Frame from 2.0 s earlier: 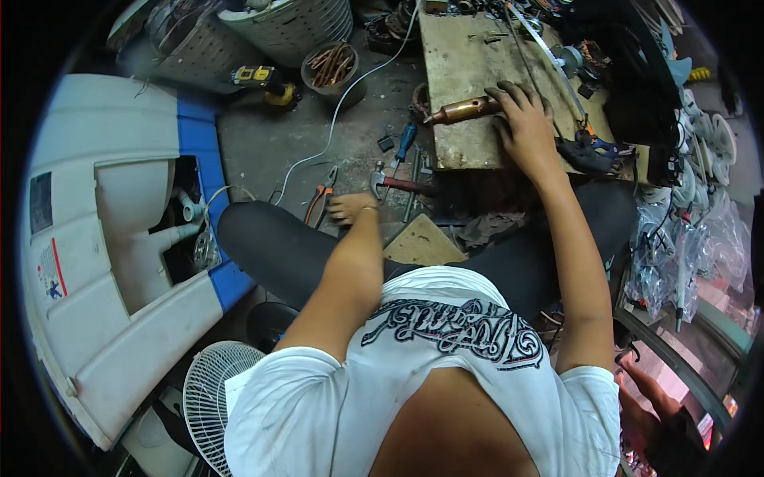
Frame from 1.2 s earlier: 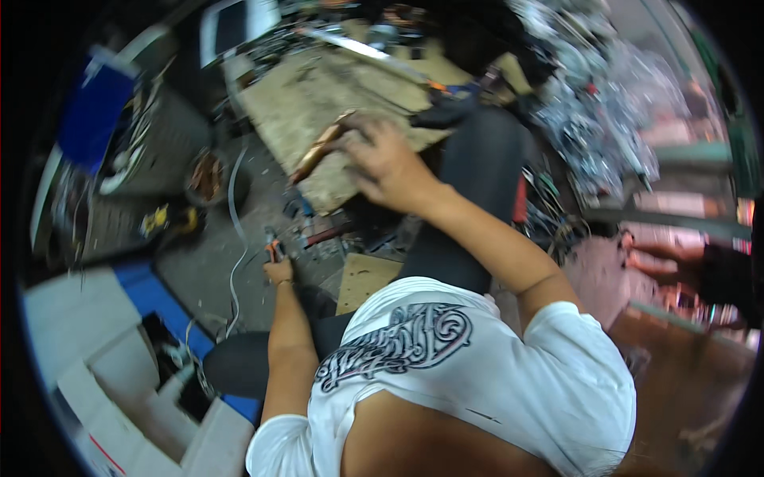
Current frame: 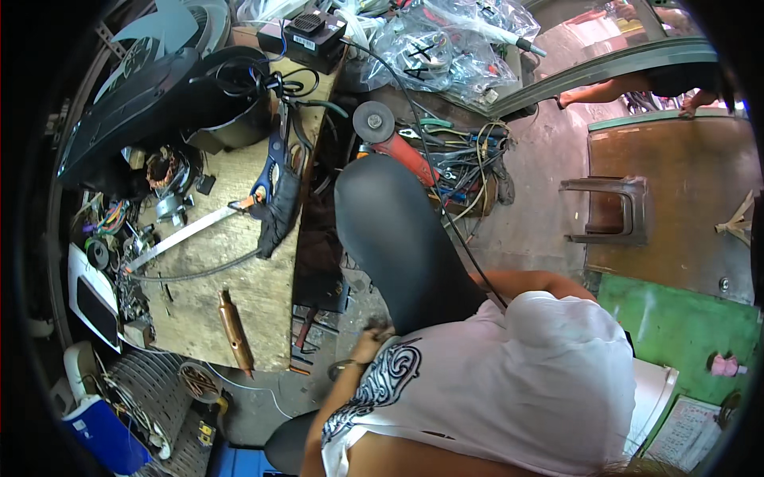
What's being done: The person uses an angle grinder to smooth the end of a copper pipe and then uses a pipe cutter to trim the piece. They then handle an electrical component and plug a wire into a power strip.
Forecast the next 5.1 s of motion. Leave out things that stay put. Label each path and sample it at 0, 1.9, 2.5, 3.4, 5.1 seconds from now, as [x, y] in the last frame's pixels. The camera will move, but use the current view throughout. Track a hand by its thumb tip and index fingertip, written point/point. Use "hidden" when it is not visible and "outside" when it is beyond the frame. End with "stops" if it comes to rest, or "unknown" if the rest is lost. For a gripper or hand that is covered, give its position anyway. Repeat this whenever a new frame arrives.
left hand: [389, 341]/[388, 337] [334, 444]/[304, 440] outside [257, 472]/[237, 465] [308, 460]/[282, 447]
right hand: [447, 283]/[446, 283] [489, 159]/[490, 153] [442, 177]/[433, 170] [591, 110]/[592, 113] unknown

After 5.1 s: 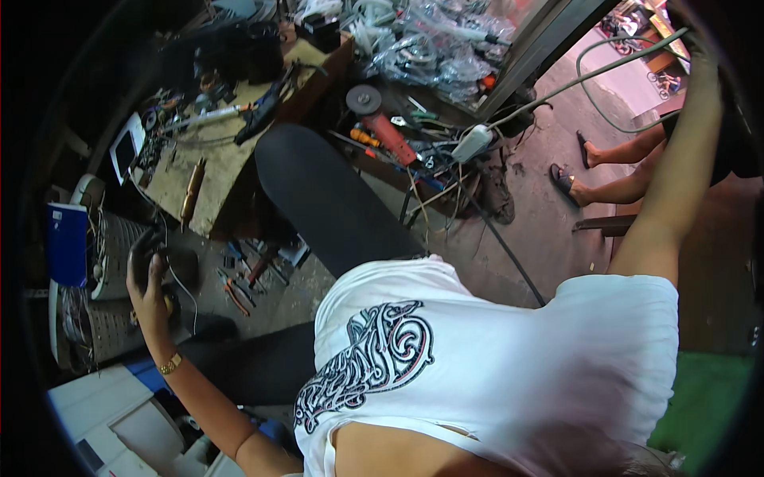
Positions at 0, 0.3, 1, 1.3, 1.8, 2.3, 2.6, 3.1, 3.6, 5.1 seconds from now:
white power strip with long cord: hidden [468, 188] [482, 248] [478, 252] hidden hidden hidden hidden hidden hidden
dirty beige power strip: hidden hidden hidden hidden [247, 394] [247, 394] [247, 394] [238, 369] [216, 348] [228, 334]
white charger with cable: hidden hidden hidden hidden hidden [232, 414] [232, 414] [215, 381] hidden [217, 351]
left hand: [152, 260]/[148, 241] [155, 263]/[151, 243] [156, 262]/[155, 247] [137, 288]/[130, 280] [223, 403]/[219, 402] [349, 368]/[349, 373] [282, 379]/[286, 388] [266, 359]/[262, 360] [259, 346]/[253, 345] [249, 376]/[238, 379]

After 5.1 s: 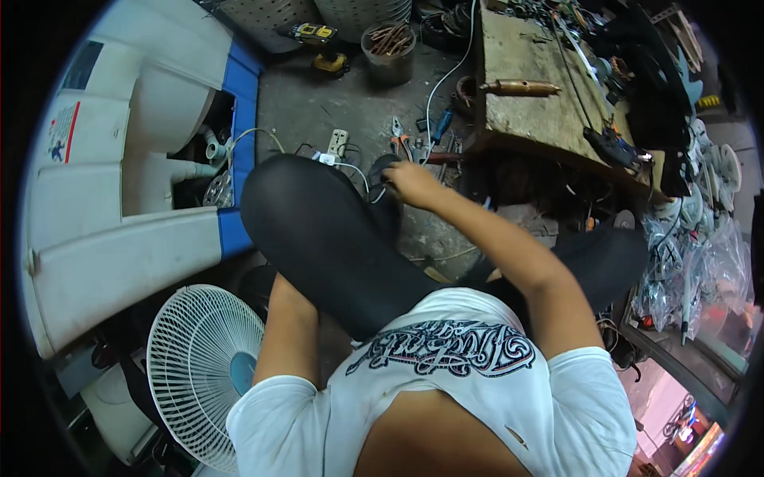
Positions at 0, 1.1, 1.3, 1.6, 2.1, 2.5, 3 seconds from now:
dirty beige power strip: [337, 147] [344, 147] [325, 156] [311, 163] [324, 160] [359, 163] [344, 193]
white charger with cable: [326, 159] [338, 86] [305, 119] [307, 128] [382, 146] [388, 131] [373, 148]
left hand: [306, 194]/[295, 182] [346, 166]/[325, 158] [336, 172]/[316, 167] [330, 198]/[311, 192] [335, 216]/[320, 208] [356, 197]/[341, 190] [343, 200]/[330, 196]
right hand: [392, 185]/[389, 178] [359, 120]/[369, 109] [327, 146]/[330, 147] [309, 142]/[313, 140] [372, 150]/[381, 140] [384, 146]/[388, 140] [371, 167]/[377, 164]

